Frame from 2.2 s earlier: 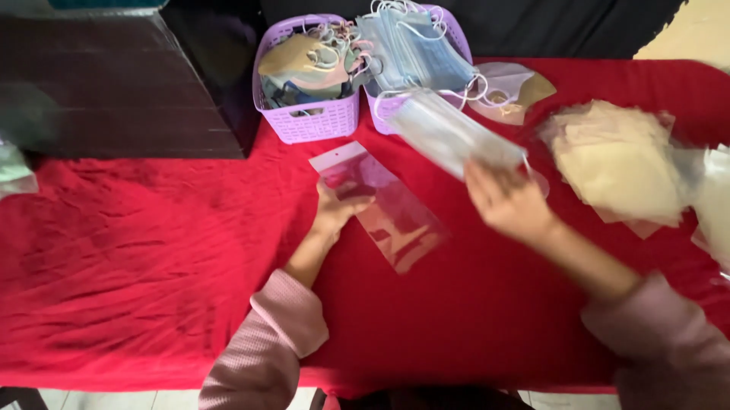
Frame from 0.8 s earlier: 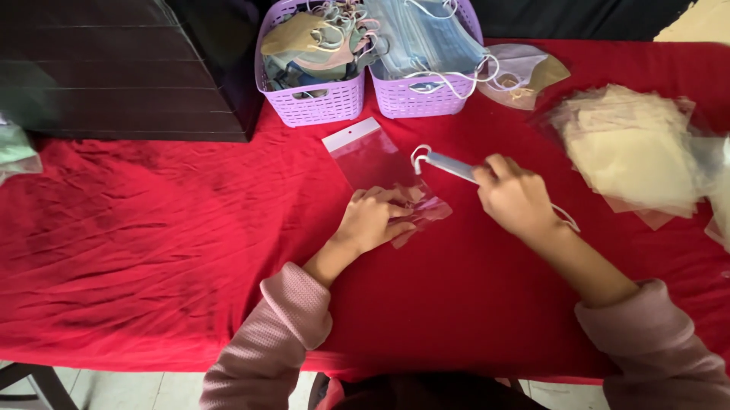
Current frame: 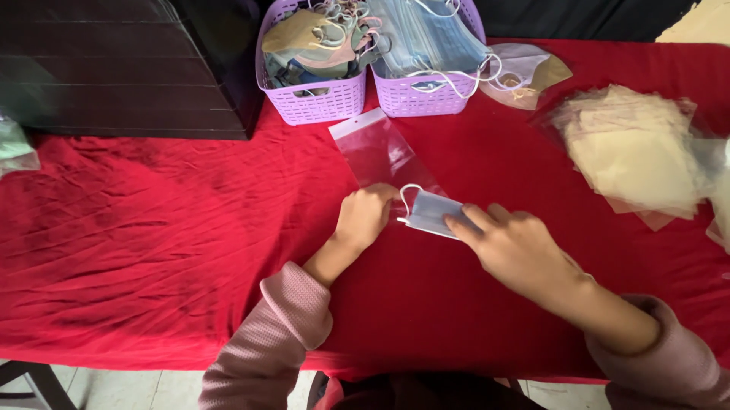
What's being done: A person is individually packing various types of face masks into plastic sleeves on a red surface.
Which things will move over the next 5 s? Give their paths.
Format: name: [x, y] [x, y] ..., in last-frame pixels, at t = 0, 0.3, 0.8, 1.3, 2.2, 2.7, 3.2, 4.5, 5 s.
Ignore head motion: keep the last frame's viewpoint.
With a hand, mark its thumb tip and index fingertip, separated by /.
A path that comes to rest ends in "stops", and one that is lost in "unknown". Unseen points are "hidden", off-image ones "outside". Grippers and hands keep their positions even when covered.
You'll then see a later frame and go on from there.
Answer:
blue surgical mask: [456, 221] [480, 226] [471, 237] [478, 248] [476, 240] [470, 236] [469, 236] [466, 232] [452, 234]
clear plastic sleeve with white header: [384, 169] [383, 163] [384, 161] [396, 160] [416, 164] [421, 164] [421, 151] [428, 176] [426, 182]
left hand: [389, 201]/[399, 197] [397, 206]/[405, 190] [403, 214]/[412, 192] [402, 201]/[410, 181] [417, 212]/[433, 199] [404, 191]/[373, 173] [422, 207]/[402, 170] [427, 210]/[416, 184] [415, 199]/[377, 175]
right hand: [480, 228]/[458, 223] [472, 227]/[450, 217] [438, 219]/[439, 193] [452, 207]/[447, 204] [452, 197]/[464, 174] [455, 191]/[454, 172] [444, 204]/[450, 182] stops

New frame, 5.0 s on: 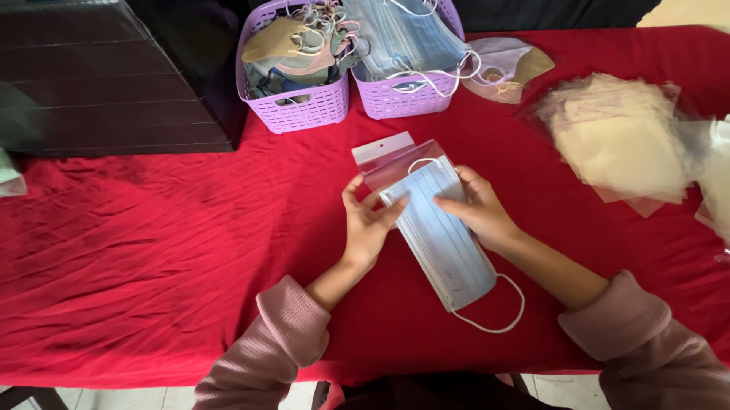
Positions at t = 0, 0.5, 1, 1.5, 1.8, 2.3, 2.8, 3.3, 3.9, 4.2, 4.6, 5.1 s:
blue surgical mask: [439, 232] [428, 224] [431, 232] [436, 236] [417, 213] [429, 214] [404, 207] [385, 201] [378, 199] [365, 203] [368, 194] [467, 169]
clear plastic sleeve with white header: [411, 182] [408, 184] [397, 193] [396, 195] [387, 189] [370, 192] [379, 193] [366, 195] [369, 196] [364, 203] [365, 194] [464, 167]
left hand: [401, 199]/[362, 177] [400, 197]/[348, 170] [407, 206]/[344, 188] [411, 210]/[364, 198] [389, 193]/[356, 185] [394, 196]/[390, 198] [398, 199]/[390, 197] [399, 203]/[396, 203] [410, 207]/[407, 209] [420, 221]/[421, 219] [420, 220]/[417, 215] [361, 187]/[339, 165]
right hand: [426, 201]/[435, 175] [428, 206]/[440, 166] [436, 199]/[462, 169] [437, 211]/[460, 166] [430, 216]/[440, 188] [441, 206]/[437, 193] [440, 210]/[439, 187] [449, 208]/[457, 174] [440, 207]/[453, 182] [423, 207]/[442, 182] [429, 188]/[443, 180] [519, 186]/[524, 177]

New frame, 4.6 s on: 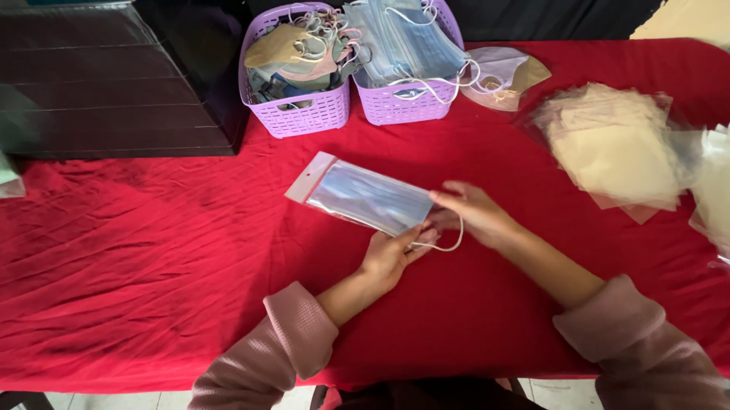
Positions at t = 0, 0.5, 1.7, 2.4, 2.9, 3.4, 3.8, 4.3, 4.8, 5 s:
blue surgical mask: [371, 198] [468, 174] [487, 83] stops
clear plastic sleeve with white header: [367, 198] [464, 172] [486, 82] stops
blue surgical mask: [415, 42] [415, 42] [416, 38] [412, 31] [398, 16] [376, 31] [401, 154] [399, 190] stops
clear plastic sleeve with white header: hidden hidden hidden hidden hidden outside [555, 142] [450, 184] [396, 185] [391, 182]
left hand: [421, 225]/[418, 220] [362, 191]/[340, 169] [417, 65]/[408, 75] [405, 52]/[398, 64] [389, 44]/[386, 54] [378, 65]/[376, 69] [393, 185]/[385, 176] [409, 199]/[389, 186] [362, 166]/[370, 166] [347, 160]/[353, 159]
right hand: [430, 193]/[443, 185] [518, 192]/[522, 183] [576, 165]/[583, 170] [675, 153]/[689, 147] unknown

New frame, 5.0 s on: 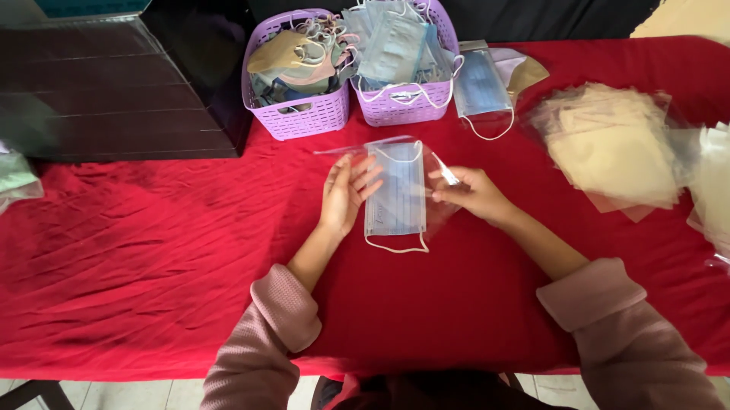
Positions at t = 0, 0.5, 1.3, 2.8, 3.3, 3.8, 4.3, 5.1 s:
blue surgical mask: [396, 189] [396, 189] [471, 197] [450, 213] [449, 214] [447, 217] [439, 213] [425, 203]
clear plastic sleeve with white header: [390, 180] [373, 170] [363, 168] [380, 170] [381, 167] [386, 173] [399, 172] [385, 183]
left hand: [347, 159]/[353, 158] [384, 180]/[376, 167] [365, 167]/[359, 160] [387, 183]/[393, 167] [394, 185]/[399, 170] [399, 191]/[406, 177] [397, 188]/[416, 193] [409, 200]/[419, 204]
right hand: [435, 197]/[430, 176] [433, 163]/[441, 159] [480, 174]/[471, 152] [446, 177]/[444, 164] [448, 176]/[447, 165] [435, 191]/[439, 179] [439, 182]/[442, 175] [452, 196]/[462, 168]

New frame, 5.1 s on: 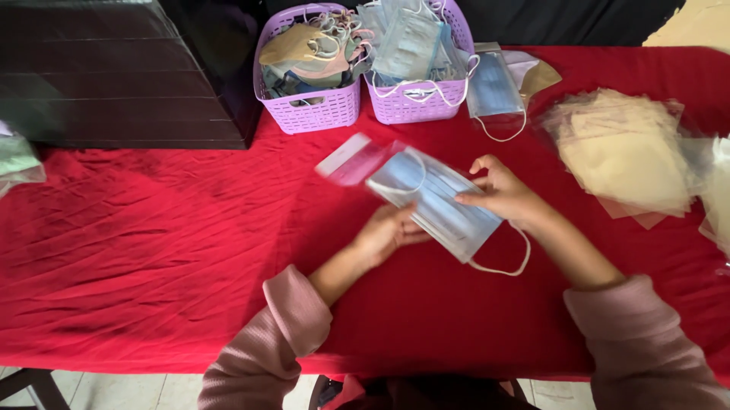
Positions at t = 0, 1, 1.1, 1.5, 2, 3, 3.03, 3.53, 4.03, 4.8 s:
blue surgical mask: [435, 204] [400, 198] [401, 194] [392, 195] [397, 183] [402, 187] [402, 188] [421, 186] [520, 107] [493, 93]
clear plastic sleeve with white header: [394, 182] [372, 187] [376, 188] [383, 192] [391, 181] [400, 184] [401, 185] [420, 186] [522, 100] [493, 91]
left hand: [418, 200]/[427, 205] [416, 207]/[420, 214] [408, 200]/[412, 207] [422, 208]/[422, 218] [399, 197]/[392, 193] [408, 199]/[402, 193] [409, 200]/[403, 193] [415, 201]/[415, 195] [381, 186]/[376, 162] [379, 191]/[376, 170]
right hand: [460, 198]/[470, 170] [453, 204]/[467, 178] [457, 202]/[471, 179] [445, 200]/[461, 181] [448, 190]/[468, 173] [452, 184]/[456, 166] [453, 185]/[456, 168] [454, 194]/[451, 184] [535, 140]/[532, 131] [570, 124]/[574, 107]

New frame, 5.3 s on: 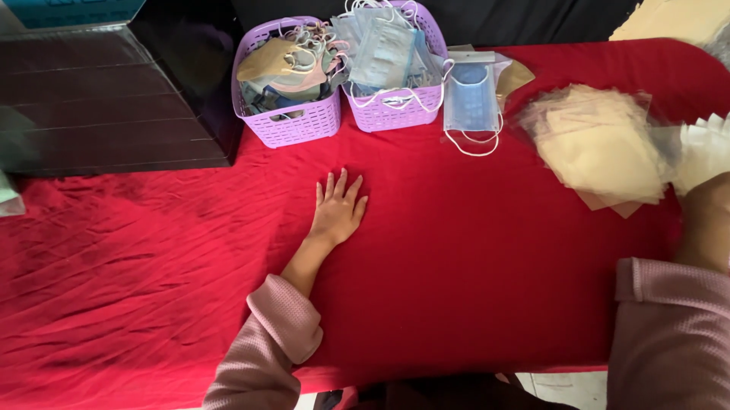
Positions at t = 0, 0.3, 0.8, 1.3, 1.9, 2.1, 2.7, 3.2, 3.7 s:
clear plastic sleeve with white header: hidden hidden [585, 106] [393, 200] [380, 184] [381, 187] [372, 186] [388, 149] [379, 153]
left hand: [366, 197]/[361, 177] [367, 197]/[362, 177] [384, 200]/[376, 186] [373, 189]/[379, 177] [353, 172]/[358, 162] [376, 187]/[374, 175] [351, 173]/[344, 167] [351, 169]/[355, 166] [369, 192]/[349, 150]

